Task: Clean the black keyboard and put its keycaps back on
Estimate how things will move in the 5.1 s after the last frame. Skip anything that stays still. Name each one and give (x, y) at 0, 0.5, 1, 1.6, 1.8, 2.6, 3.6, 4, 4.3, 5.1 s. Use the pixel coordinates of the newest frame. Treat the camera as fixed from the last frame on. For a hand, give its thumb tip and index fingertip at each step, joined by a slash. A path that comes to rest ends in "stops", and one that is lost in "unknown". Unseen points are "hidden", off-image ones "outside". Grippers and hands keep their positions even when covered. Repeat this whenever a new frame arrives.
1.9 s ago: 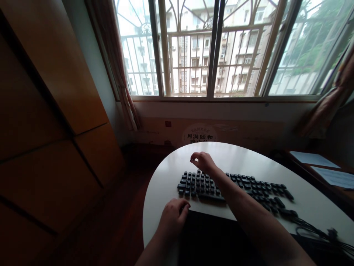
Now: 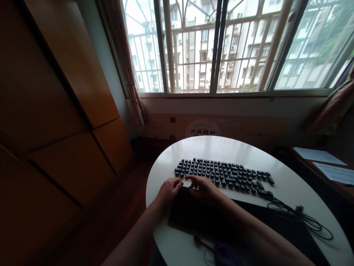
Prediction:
left hand: (182, 183)/(184, 185) (191, 183)/(186, 187) (191, 183)/(186, 187) (189, 182)/(185, 187) (190, 182)/(185, 187) (182, 175)/(186, 186) (184, 179)/(185, 187) (185, 179)/(185, 187) (185, 179)/(185, 187) (188, 181)/(186, 187)
right hand: (193, 191)/(184, 179) (192, 191)/(184, 172) (192, 191)/(185, 168) (191, 190)/(184, 169) (191, 191)/(184, 170) (192, 187)/(189, 185) (191, 190)/(187, 193) (191, 190)/(188, 193) (190, 192)/(188, 194) (196, 179)/(188, 175)

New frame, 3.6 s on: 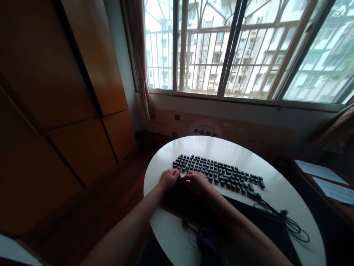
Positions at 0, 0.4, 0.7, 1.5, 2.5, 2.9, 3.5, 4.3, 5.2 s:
black keycap: (193, 156) (193, 156) (193, 156) (193, 156) (193, 156) (192, 153) (191, 151) (189, 180) (185, 180)
left hand: (180, 170)/(180, 178) (180, 170)/(180, 178) (181, 171)/(180, 178) (183, 173)/(181, 178) (182, 176)/(182, 179) stops
right hand: (185, 181)/(181, 183) (185, 181)/(182, 183) (183, 182)/(182, 184) (191, 172)/(184, 167) (197, 154)/(195, 154) (193, 154)/(192, 154) (191, 152)/(190, 151) (191, 181)/(189, 180) (190, 182)/(183, 171)

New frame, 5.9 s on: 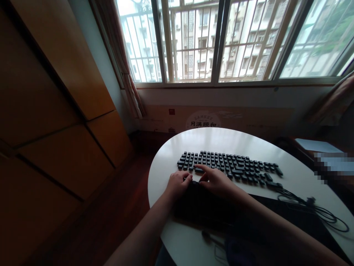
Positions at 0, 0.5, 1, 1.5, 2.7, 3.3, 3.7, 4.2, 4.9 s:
left hand: (191, 176)/(191, 181) (191, 176)/(191, 181) (191, 177)/(191, 181) (191, 177)/(192, 181) (192, 177)/(192, 181) (192, 178)/(193, 181) (196, 182)/(194, 182) (197, 181)/(194, 180) (199, 180)/(193, 181)
right hand: (203, 184)/(194, 167) (203, 185)/(191, 167) (203, 184)/(195, 164) (201, 186)/(191, 167) (202, 184)/(198, 162) (202, 186)/(191, 166) (201, 183)/(191, 165) (200, 181)/(189, 165) (207, 174)/(200, 168)

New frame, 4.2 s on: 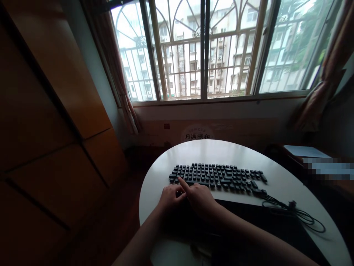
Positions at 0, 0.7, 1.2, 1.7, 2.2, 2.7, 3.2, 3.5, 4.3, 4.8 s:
black keycap: (193, 164) (193, 164) (193, 164) (193, 164) (192, 164) (192, 166) (193, 193) (191, 194) stops
left hand: (187, 193)/(185, 194) (190, 193)/(184, 194) (190, 193)/(185, 196) (189, 192)/(186, 196) (190, 190)/(186, 196) (188, 186)/(186, 194) (185, 180)/(185, 191) stops
right hand: (190, 194)/(179, 178) (196, 186)/(189, 180) (198, 165)/(194, 165) (196, 164)/(192, 162) (194, 165)/(191, 164) (195, 171)/(193, 167) (199, 198)/(193, 193) (197, 198)/(190, 191) (196, 198)/(189, 183) (197, 200)/(187, 184)

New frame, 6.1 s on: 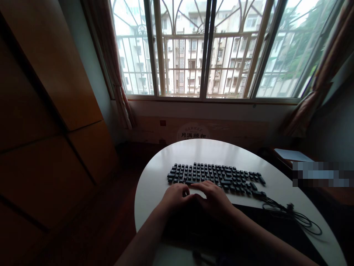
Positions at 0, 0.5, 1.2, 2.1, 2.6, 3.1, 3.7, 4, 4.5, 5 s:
black keycap: (195, 165) (195, 165) (195, 163) (205, 188) (199, 198) (199, 198) (201, 198) hidden hidden hidden
left hand: (194, 195)/(189, 197) (194, 196)/(189, 198) (195, 195)/(189, 198) (192, 189)/(189, 196) (189, 184)/(188, 194) (190, 186)/(188, 195) (200, 182)/(196, 189) (202, 192)/(201, 194) (198, 195)/(195, 196) (200, 195)/(189, 195)
right hand: (197, 195)/(189, 187) (200, 164)/(195, 163) (197, 164)/(194, 163) (207, 191)/(205, 186) (206, 201)/(199, 200) (202, 202)/(197, 201) (205, 201)/(200, 202) (215, 189)/(214, 194) (213, 195)/(214, 200) (213, 193)/(213, 197)

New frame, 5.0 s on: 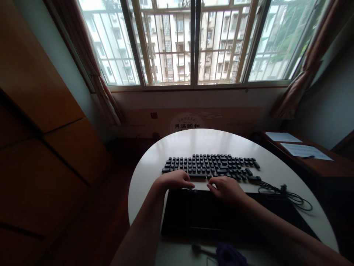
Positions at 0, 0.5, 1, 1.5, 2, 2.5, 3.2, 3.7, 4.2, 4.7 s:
black keycap: (194, 156) (194, 156) (194, 156) (194, 156) (191, 154) (198, 156) (205, 189) stops
left hand: (196, 188)/(185, 189) (196, 191)/(186, 190) (196, 193)/(185, 192) (196, 195)/(187, 192) (196, 194)/(186, 193) (197, 190)/(189, 193) (200, 186)/(193, 190) (205, 188)/(196, 191) stops
right hand: (209, 184)/(210, 188) (208, 184)/(209, 188) (202, 168)/(202, 170) (196, 154)/(193, 154) (194, 155)/(191, 156) (203, 162)/(198, 157) (210, 193)/(205, 189) (210, 193)/(200, 174) stops

